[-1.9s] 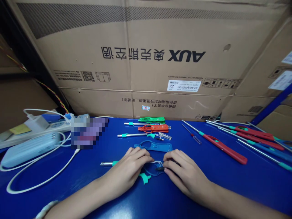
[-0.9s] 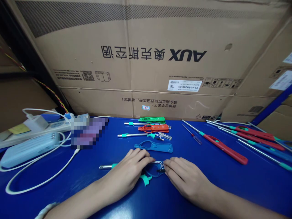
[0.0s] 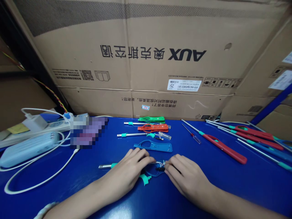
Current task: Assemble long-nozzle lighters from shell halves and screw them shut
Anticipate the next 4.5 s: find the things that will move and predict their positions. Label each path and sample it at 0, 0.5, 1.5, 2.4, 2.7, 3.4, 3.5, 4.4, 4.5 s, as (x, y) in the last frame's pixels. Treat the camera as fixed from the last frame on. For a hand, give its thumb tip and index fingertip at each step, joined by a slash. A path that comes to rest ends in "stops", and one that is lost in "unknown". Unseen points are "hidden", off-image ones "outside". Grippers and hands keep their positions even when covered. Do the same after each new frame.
left hand: (141, 166)/(157, 163) (139, 166)/(158, 164) (140, 165)/(157, 166) (149, 159)/(152, 165) (152, 161)/(153, 166) (153, 162)/(151, 165) (153, 162)/(150, 166) (151, 164)/(151, 168) (152, 164)/(151, 168)

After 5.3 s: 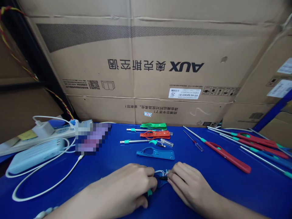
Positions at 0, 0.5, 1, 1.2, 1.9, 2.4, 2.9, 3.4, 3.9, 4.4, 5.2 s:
teal plastic trigger: (150, 192) (150, 191) (156, 185) (159, 180) (157, 178) (159, 176) (160, 175) (160, 175) (160, 175) (161, 175) (163, 176)
left hand: (145, 205)/(151, 196) (142, 183)/(152, 191) (151, 182)/(154, 187) (154, 176)/(156, 181) (154, 176)/(156, 178) (156, 173)/(160, 176) (156, 171)/(162, 175) (158, 170)/(162, 174) (158, 171)/(163, 174) (160, 171)/(163, 175) (162, 171)/(164, 175)

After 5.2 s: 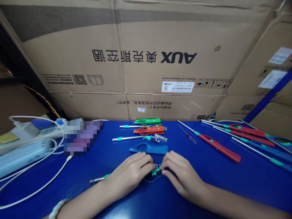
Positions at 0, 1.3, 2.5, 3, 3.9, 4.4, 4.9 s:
left hand: (153, 168)/(156, 171) (149, 165)/(154, 171) (151, 171)/(148, 174) (154, 173)/(149, 176) (149, 174)/(147, 178) (146, 158)/(150, 163) (139, 158)/(143, 163)
right hand: (164, 168)/(162, 174) (163, 169)/(163, 174) (168, 175)/(163, 177) (164, 170)/(162, 174) (168, 180)/(163, 181) (167, 177)/(161, 176) (162, 183)/(152, 171)

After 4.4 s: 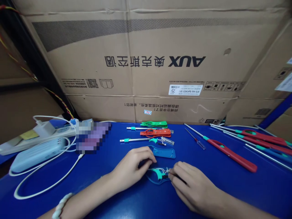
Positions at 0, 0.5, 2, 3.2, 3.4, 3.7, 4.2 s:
blue lighter body with metal nozzle: (156, 175) (155, 174) (157, 162) stops
teal plastic trigger: (158, 174) (158, 174) (160, 162) stops
left hand: (154, 160)/(158, 166) (146, 160)/(150, 165) (142, 162)/(144, 164) (140, 151)/(147, 153) (140, 151)/(145, 154) (140, 150)/(145, 152) (139, 148)/(146, 148)
right hand: (175, 182)/(168, 180) (169, 188)/(159, 174) (173, 167)/(168, 168) (176, 150)/(172, 153) (177, 150)/(172, 152) (178, 150)/(171, 150) (180, 150)/(172, 148)

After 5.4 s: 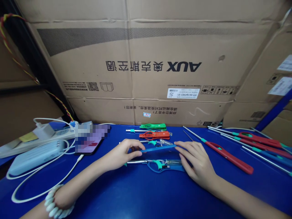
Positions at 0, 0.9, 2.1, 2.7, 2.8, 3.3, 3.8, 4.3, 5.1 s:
blue shell half cover: (157, 149) (161, 156) (163, 163) (164, 164) (164, 163) (164, 164) (162, 166) (162, 163) (162, 166)
left hand: (143, 153)/(145, 153) (145, 157)/(150, 156) (145, 161)/(153, 162) (145, 161)/(153, 162) (145, 161)/(152, 162) (149, 162)/(151, 165) (145, 168)/(151, 165) (145, 162)/(147, 163) (149, 162)/(151, 161)
right hand: (182, 154)/(174, 149) (178, 159)/(171, 148) (174, 165)/(169, 161) (174, 166)/(170, 162) (174, 166)/(170, 162) (173, 168)/(168, 162) (170, 171)/(166, 164) (171, 168)/(167, 164) (172, 168)/(168, 165)

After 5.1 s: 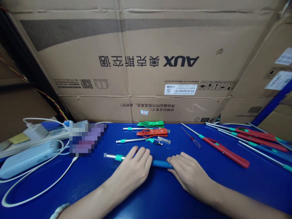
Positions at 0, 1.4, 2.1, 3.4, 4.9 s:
blue lighter body with metal nozzle: (153, 164) (158, 150) (160, 167) (158, 172) (158, 172)
blue shell half cover: (160, 164) (167, 152) (166, 166) (165, 172) (167, 171)
left hand: (147, 160)/(149, 159) (138, 145)/(139, 139) (152, 164)/(149, 169) (151, 170)/(152, 167) (150, 175)/(165, 169)
right hand: (170, 166)/(166, 163) (172, 156)/(172, 154) (170, 167)/(166, 161) (170, 177)/(166, 173) (167, 179)/(162, 158)

